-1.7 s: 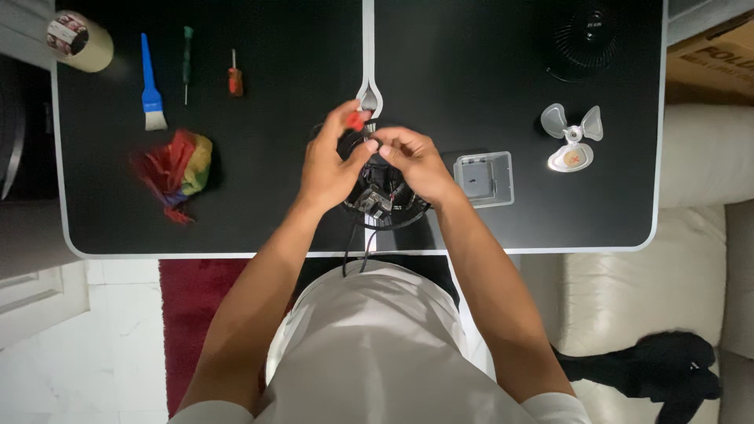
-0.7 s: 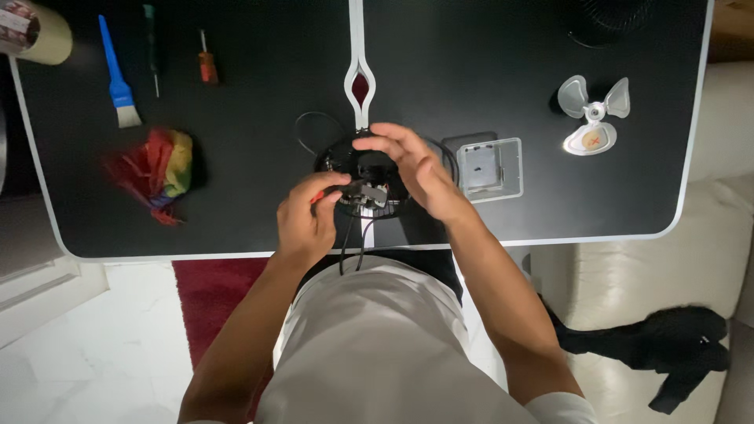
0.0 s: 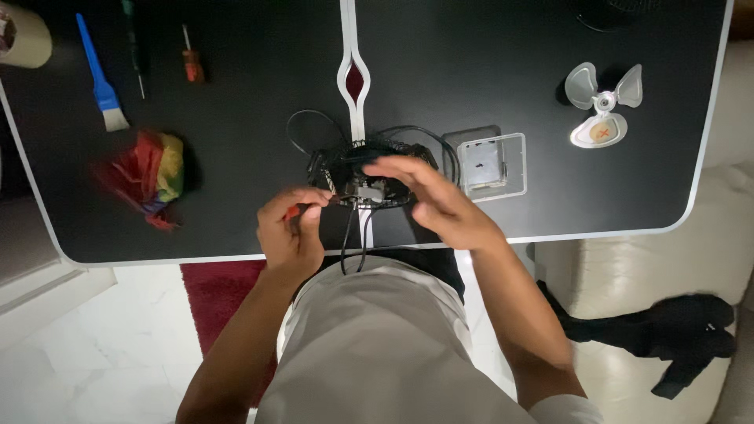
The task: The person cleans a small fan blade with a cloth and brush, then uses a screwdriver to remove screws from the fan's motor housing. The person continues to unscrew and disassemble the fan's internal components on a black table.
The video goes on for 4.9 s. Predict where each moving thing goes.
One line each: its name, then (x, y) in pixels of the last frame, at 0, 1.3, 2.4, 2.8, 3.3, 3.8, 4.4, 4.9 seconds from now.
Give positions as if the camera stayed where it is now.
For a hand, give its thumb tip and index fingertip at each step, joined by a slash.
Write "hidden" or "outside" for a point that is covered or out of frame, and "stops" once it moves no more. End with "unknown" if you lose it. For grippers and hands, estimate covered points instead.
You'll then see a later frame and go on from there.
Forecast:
black desk fan body with motor and cord: (370, 177) (383, 171) (414, 165) (397, 167) (380, 161) (300, 167) (298, 159) (304, 164)
black screwdriver with red cap: (310, 206) (312, 166) (323, 207) (324, 190) (285, 208) (254, 222) (263, 217) (264, 214)
left hand: (316, 204)/(307, 192) (347, 189)/(336, 164) (374, 192)/(383, 188) (359, 194)/(369, 189) (327, 183)/(331, 172) (260, 181)/(239, 168) (270, 189)/(251, 178) (277, 188)/(253, 177)
right hand: (420, 210)/(384, 164) (418, 183)/(418, 152) (405, 203)/(418, 148) (396, 196)/(411, 155) (401, 206)/(406, 188) (324, 220)/(327, 207) (419, 181)/(416, 167) (419, 175)/(410, 168)

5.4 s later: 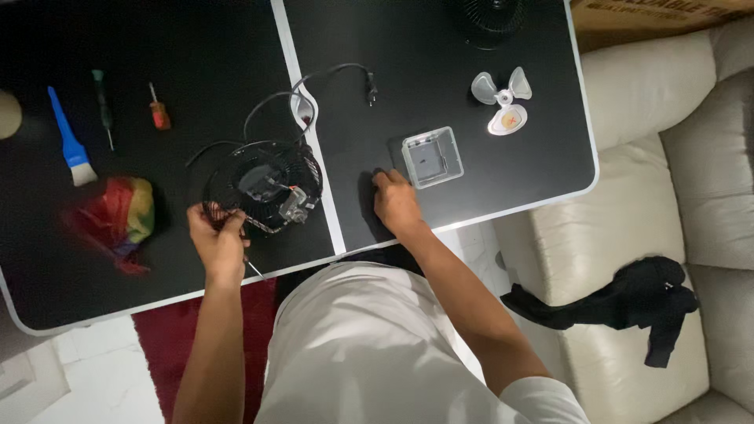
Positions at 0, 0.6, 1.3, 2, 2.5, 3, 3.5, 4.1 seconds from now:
black desk fan body with motor and cord: (263, 186) (265, 187) (275, 192) (296, 196) (332, 196) (332, 194) (336, 200) (330, 207)
black screwdriver with red cap: (233, 239) (235, 239) (241, 250) (259, 241) (264, 212) (256, 213) (293, 218) (301, 226)
left hand: (240, 212)/(220, 205) (241, 215)/(219, 205) (258, 229)/(244, 212) (277, 230)/(263, 214) (275, 219)/(253, 186) (251, 217)/(248, 202) (285, 223)/(271, 220) (295, 229)/(284, 233)
right hand: (381, 190)/(376, 181) (398, 198)/(395, 187) (354, 198)/(368, 166) (323, 208)/(315, 197) (348, 224)/(359, 203) (338, 229)/(354, 203) (343, 230)/(357, 203) (339, 235)/(356, 207)

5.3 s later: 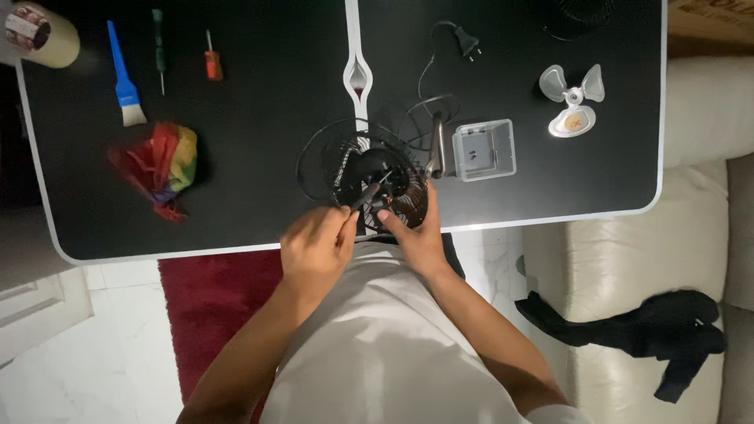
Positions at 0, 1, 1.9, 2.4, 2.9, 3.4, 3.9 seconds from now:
left hand: (353, 212)/(345, 212) (355, 215)/(355, 206) (356, 215)/(357, 204) (358, 217)/(360, 205) (360, 218)/(360, 205) (358, 217)/(360, 203) (357, 213)/(352, 200)

